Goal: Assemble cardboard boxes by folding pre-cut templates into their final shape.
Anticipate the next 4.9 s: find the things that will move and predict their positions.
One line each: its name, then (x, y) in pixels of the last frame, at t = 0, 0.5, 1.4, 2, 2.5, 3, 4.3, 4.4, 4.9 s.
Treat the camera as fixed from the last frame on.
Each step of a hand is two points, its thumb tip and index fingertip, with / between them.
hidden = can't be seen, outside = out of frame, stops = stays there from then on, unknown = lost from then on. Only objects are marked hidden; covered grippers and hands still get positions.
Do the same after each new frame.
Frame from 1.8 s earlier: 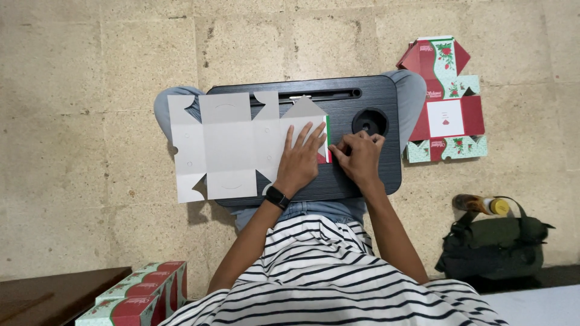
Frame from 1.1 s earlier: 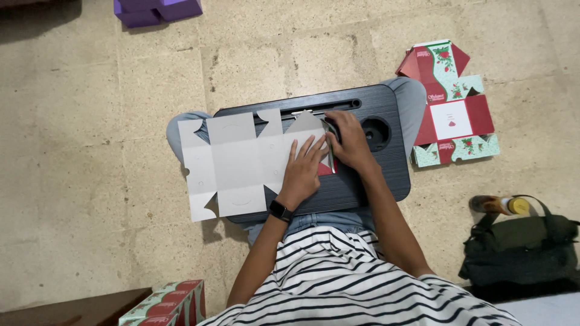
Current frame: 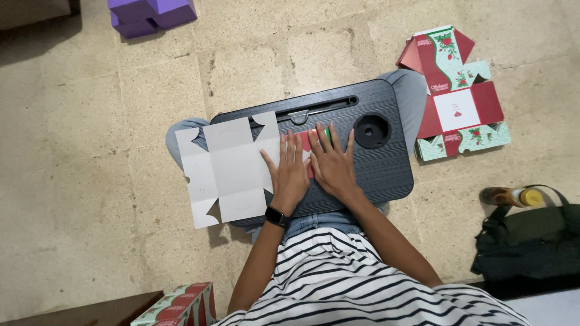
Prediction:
red and mint cardboard box template: (256, 166) (257, 165) (256, 165) (255, 165) (267, 165) (281, 168) (290, 161) (290, 160) (308, 156)
left hand: (310, 160)/(299, 136) (309, 159)/(301, 136) (306, 159)/(304, 136) (304, 161)/(298, 138) (302, 222)/(293, 178) (307, 216)/(309, 191) (315, 173)/(305, 160) (312, 173)/(304, 160) (289, 221)/(296, 190)
right hand: (312, 153)/(308, 130) (310, 154)/(317, 129) (307, 153)/(309, 129) (305, 152)/(318, 128) (315, 153)/(333, 129) (353, 153)/(364, 151) (319, 172)/(329, 169) (319, 172)/(328, 169) (343, 173)/(329, 169)

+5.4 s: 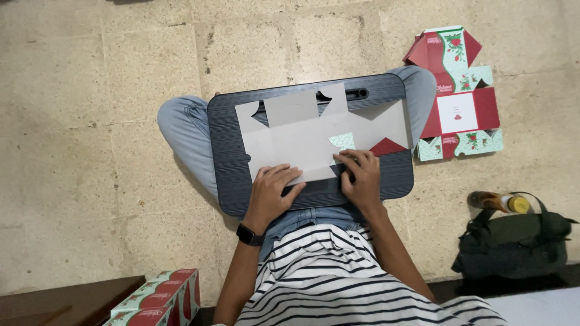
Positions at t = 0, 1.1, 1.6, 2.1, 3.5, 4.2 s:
red and mint cardboard box template: (323, 139) (322, 135) (320, 135) (320, 136) (342, 131) (340, 131)
left hand: (304, 187)/(303, 174) (306, 161)/(266, 139) (286, 160)/(267, 138) (274, 168)/(282, 144) (281, 162)/(268, 152) (282, 163)/(261, 148)
right hand: (347, 170)/(334, 156) (313, 159)/(333, 156) (316, 158)/(329, 157) (320, 157)/(329, 157) (317, 162)/(309, 154) (290, 165)/(306, 153)

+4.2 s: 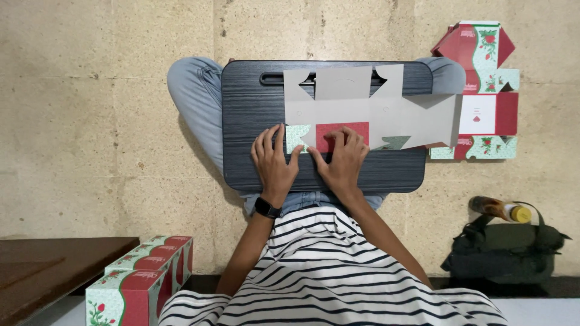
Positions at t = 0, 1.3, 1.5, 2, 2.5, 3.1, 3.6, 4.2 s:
red and mint cardboard box template: (370, 120) (294, 120) (284, 113) (266, 119) (270, 129) (266, 138) (265, 136) (274, 135)
left hand: (303, 145)/(282, 127) (268, 143)/(248, 123) (261, 140)/(252, 130) (277, 151)/(260, 150) (307, 176)/(304, 178) (333, 156)/(331, 139) (333, 149)/(337, 138) (320, 167)/(322, 151)
right hand: (310, 148)/(329, 138) (331, 177)/(326, 185) (335, 158)/(331, 162) (334, 180)/(324, 163) (340, 157)/(347, 152) (341, 151)/(353, 138) (338, 151)/(349, 137) (351, 149)/(357, 134)

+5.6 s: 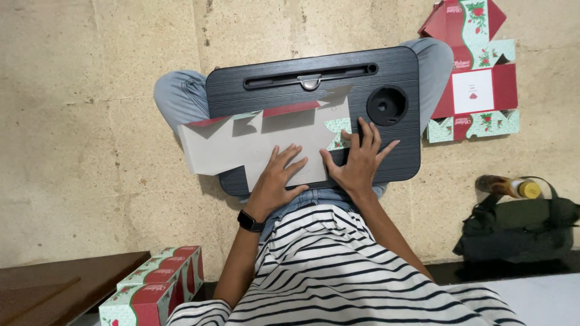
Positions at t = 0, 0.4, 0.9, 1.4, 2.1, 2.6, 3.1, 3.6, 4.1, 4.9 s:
red and mint cardboard box template: (265, 139) (266, 138) (258, 137) (273, 134) (271, 135) (272, 135) (271, 136) (273, 134) (272, 135) (319, 124)
left hand: (309, 188)/(310, 159) (303, 177)/(303, 162) (286, 146)/(265, 136) (312, 150)/(290, 143) (309, 150)/(288, 142) (302, 150)/(288, 140) (287, 152)/(285, 143) (281, 153)/(282, 145) (283, 152)/(282, 142) (326, 164)/(330, 141)
right hand: (328, 150)/(343, 135) (344, 143)/(343, 136) (321, 144)/(325, 140) (321, 145)/(327, 138) (316, 148)/(321, 142) (314, 152)/(320, 142) (322, 148)/(320, 141) (323, 146)/(335, 130) (328, 144)/(330, 137) (357, 133)/(361, 122)

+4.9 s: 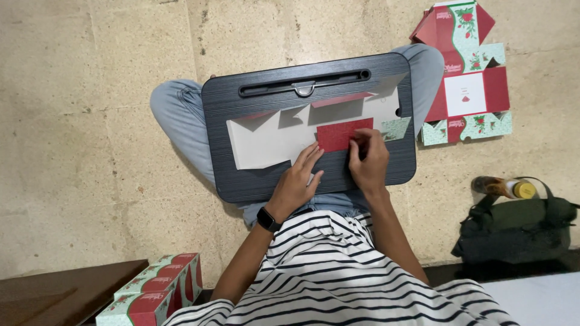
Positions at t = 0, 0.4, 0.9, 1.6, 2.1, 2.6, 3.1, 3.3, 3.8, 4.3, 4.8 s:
left hand: (321, 172)/(324, 149) (300, 177)/(315, 152) (284, 182)/(300, 157) (278, 166)/(284, 154) (290, 176)/(295, 163) (277, 165)/(282, 152) (294, 160)/(285, 161) (293, 156)/(276, 135) (296, 158)/(291, 148) (291, 161)/(291, 148) (292, 161)/(291, 147)
right hand: (351, 140)/(355, 130) (337, 147)/(328, 137) (332, 152)/(327, 140) (315, 166)/(308, 155) (315, 161)/(309, 154) (311, 165)/(307, 152) (308, 158)/(315, 157) (307, 155)/(316, 154) (303, 160)/(314, 154) (311, 157)/(314, 151) (315, 156)/(314, 150)

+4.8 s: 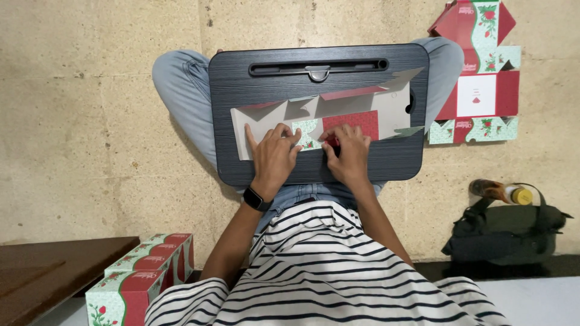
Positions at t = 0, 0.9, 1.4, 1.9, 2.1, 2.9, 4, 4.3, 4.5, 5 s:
red and mint cardboard box template: (321, 123) (291, 118) (275, 115) (278, 116) (277, 119) (276, 131) (270, 132) stops
left hand: (300, 148)/(300, 133) (225, 145)/(226, 126) (278, 151)/(274, 132) (297, 138)/(295, 138) (298, 139)/(299, 140) (300, 147)/(304, 148) (299, 147)/(304, 143) stops
right hand: (324, 145)/(324, 139) (377, 135)/(382, 133) (366, 130)/(363, 130) (359, 137)/(358, 136) (355, 138)/(356, 134) (357, 137)/(361, 133) (348, 136)/(348, 131) (344, 136)/(344, 131) (343, 137)/(343, 133) (337, 139)/(336, 134)

